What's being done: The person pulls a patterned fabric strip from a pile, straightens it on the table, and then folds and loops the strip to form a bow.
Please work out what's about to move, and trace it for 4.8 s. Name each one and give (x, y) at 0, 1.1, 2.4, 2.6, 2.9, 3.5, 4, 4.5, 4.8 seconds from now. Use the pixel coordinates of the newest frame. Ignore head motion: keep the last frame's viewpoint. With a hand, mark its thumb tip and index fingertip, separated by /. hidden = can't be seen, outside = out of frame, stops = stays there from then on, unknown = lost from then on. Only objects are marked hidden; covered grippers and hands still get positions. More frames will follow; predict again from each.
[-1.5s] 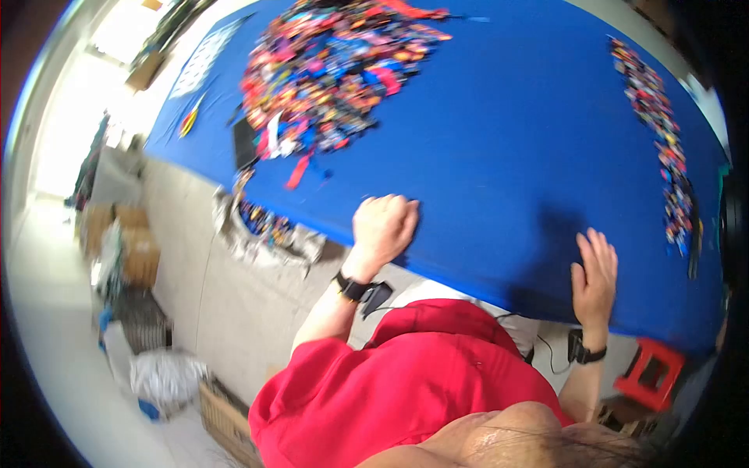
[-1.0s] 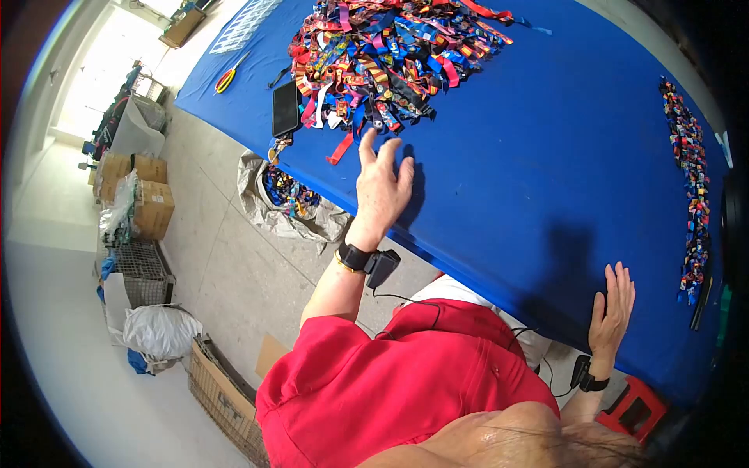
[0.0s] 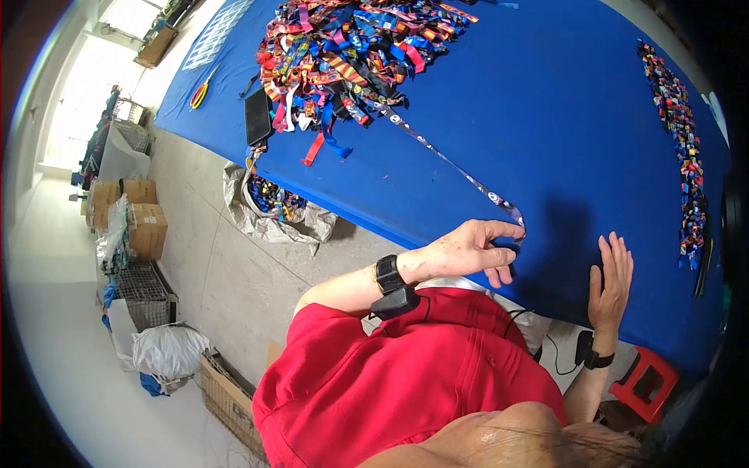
purple skull-patterned fabric strip: (451, 164) (462, 174) (521, 231) (524, 234) (528, 236) (511, 226) (503, 218) (508, 222) (509, 226)
left hand: (512, 257)/(520, 235) (485, 222)/(493, 185) (511, 259)/(519, 221) (508, 258)/(518, 220) (506, 258)/(517, 221) (490, 248)/(498, 207) (454, 217)/(443, 172) (447, 215)/(444, 176) (449, 221)/(444, 181)
right hand: (600, 265)/(605, 239) (520, 285)/(526, 249) (589, 291)/(591, 278) (601, 289)/(607, 277) (560, 282)/(574, 256) (548, 283)/(568, 245) (568, 276)/(585, 242) (596, 280)/(600, 265) (604, 277)/(605, 265)

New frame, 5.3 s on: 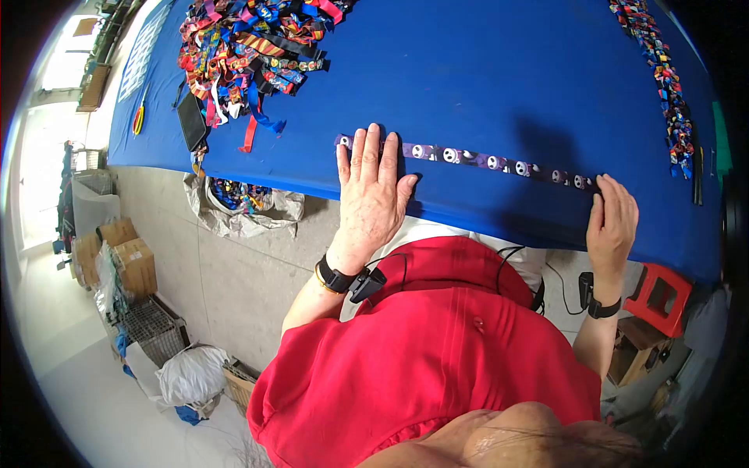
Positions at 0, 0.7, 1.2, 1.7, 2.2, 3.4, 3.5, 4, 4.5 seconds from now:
purple skull-patterned fabric strip: (494, 164) (469, 158) (468, 157) (470, 157) (507, 164) (503, 162) (501, 162) (491, 161) (485, 159)
left hand: (412, 175)/(392, 135) (372, 165)/(355, 139) (376, 168)/(361, 148) (379, 166)/(360, 146) (379, 165)/(366, 145) (379, 169)/(365, 144) (385, 171)/(370, 143) (432, 172)/(423, 146) (377, 162)/(364, 140)
right hand: (601, 196)/(602, 179) (552, 186)/(547, 173) (567, 181)/(566, 172) (567, 183)/(566, 172) (569, 190)/(571, 180) (607, 189)/(611, 185) stops

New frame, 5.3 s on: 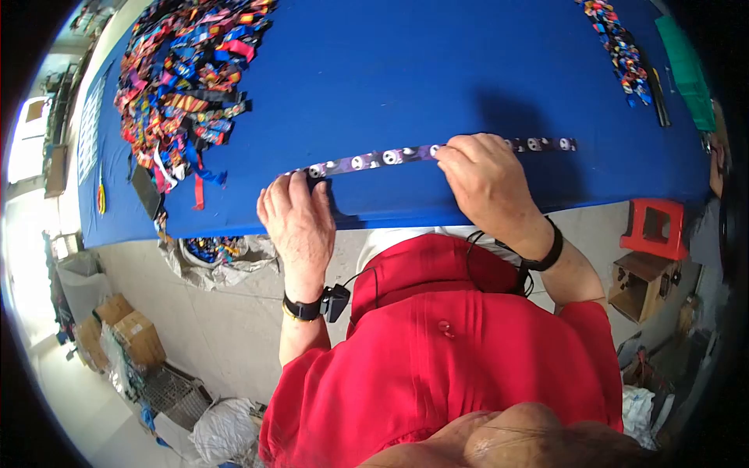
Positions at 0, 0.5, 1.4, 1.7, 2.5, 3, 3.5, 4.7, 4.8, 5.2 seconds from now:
purple skull-patterned fabric strip: (428, 152) (445, 150) (433, 151) (427, 152) (427, 154) (446, 151) (449, 152) (426, 153) stops
left hand: (319, 186)/(300, 170) (323, 184)/(302, 170) (366, 183)/(349, 158) (389, 177)/(372, 153) (312, 188)/(292, 173) (318, 186)/(297, 173) (315, 184)/(299, 173) (344, 186)/(328, 165) (324, 187)/(310, 170) (312, 186)/(304, 172)
right hand: (451, 165)/(447, 156) (522, 152)/(523, 147) (564, 146)/(562, 141) (562, 144)/(561, 140) (552, 144)/(552, 140) (468, 167)/(469, 165) (563, 148)/(562, 150) (494, 150)/(492, 146) (514, 148)/(513, 143) (539, 146)/(540, 141)

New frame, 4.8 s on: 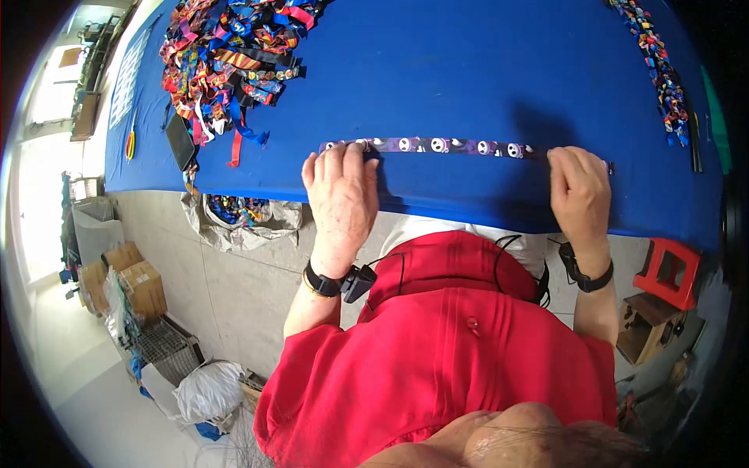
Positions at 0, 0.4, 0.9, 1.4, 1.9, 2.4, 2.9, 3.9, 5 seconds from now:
purple skull-patterned fabric strip: (475, 147) (478, 148) (477, 151) (468, 134) (496, 36) (501, 40) (494, 47) (492, 43) (463, 18)
left hand: (370, 162)/(358, 142) (358, 159)/(353, 144) (416, 164)/(417, 147) (429, 140)/(429, 130) (487, 7)/(484, 11) (494, 20)/(493, 27) (488, 25)/(490, 31) (488, 25)/(490, 28) outside
right hand: (558, 159)/(558, 154) (582, 162)/(583, 158) (458, 149)/(458, 145) (458, 127)/(464, 124) (502, 6)/(496, 0) (510, 11)/(500, 9) (500, 25)/(492, 21) (502, 18)/(495, 18) (495, 41)/(489, 26)

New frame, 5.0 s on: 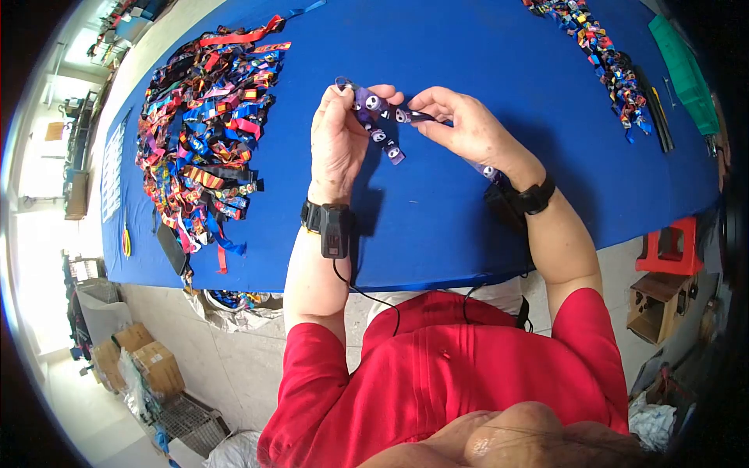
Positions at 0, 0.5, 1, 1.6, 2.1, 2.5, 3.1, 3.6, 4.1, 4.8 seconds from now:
purple skull-patterned fabric strip: (380, 115) (383, 115) (412, 115) (411, 121) (405, 123) (407, 102) (409, 105) (401, 109) (400, 115) (403, 116)
left hand: (345, 88)/(361, 89) (355, 90)/(365, 96) (384, 100)/(396, 98) (393, 107)/(400, 112) (390, 106)/(394, 113) (368, 94)/(379, 93) (373, 96)/(381, 95) (364, 93)/(370, 92) (372, 97)/(383, 92) (381, 100)/(389, 96)
right hand: (417, 126)/(411, 108) (433, 112)/(433, 108) (430, 94)/(426, 91) (431, 94)/(421, 90) (423, 103)/(415, 97) (441, 79)/(436, 74) (441, 80)/(438, 73) (433, 88)/(431, 79) (430, 94)/(428, 84) (431, 89)/(430, 78)

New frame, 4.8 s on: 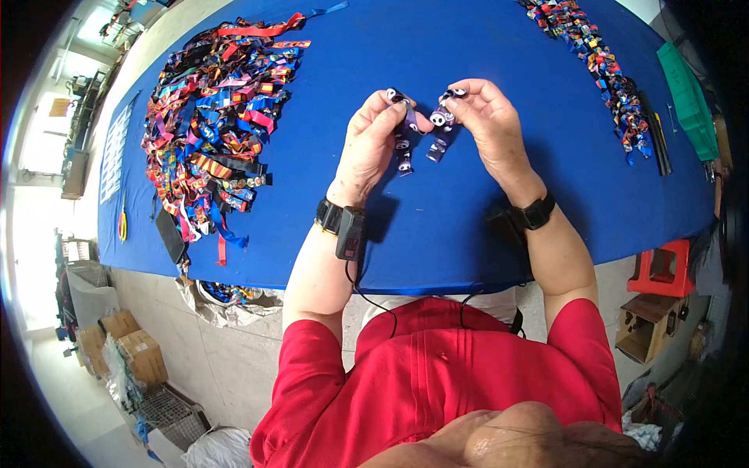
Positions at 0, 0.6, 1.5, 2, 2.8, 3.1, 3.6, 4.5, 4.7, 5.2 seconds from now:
purple skull-patterned fabric strip: (421, 123) (420, 127) (418, 132) (420, 134) (438, 135) (438, 136) (423, 129) (428, 131) (432, 123) (436, 133)
left hand: (402, 105)/(411, 103) (401, 104)/(408, 98) (399, 104)/(404, 98) (403, 106)/(408, 101) (429, 124)/(426, 117) (432, 124)/(429, 128) (408, 108)/(411, 103) (408, 110)/(402, 103) (417, 115)/(411, 107) (427, 122)/(429, 114)
right hand: (450, 100)/(450, 90) (443, 107)/(446, 90) (440, 111)/(442, 92) (443, 112)/(441, 101) (435, 120)/(432, 113) (440, 113)/(437, 107) (446, 105)/(446, 94) (440, 109)/(447, 93) (442, 108)/(448, 94) (435, 119)/(433, 109)

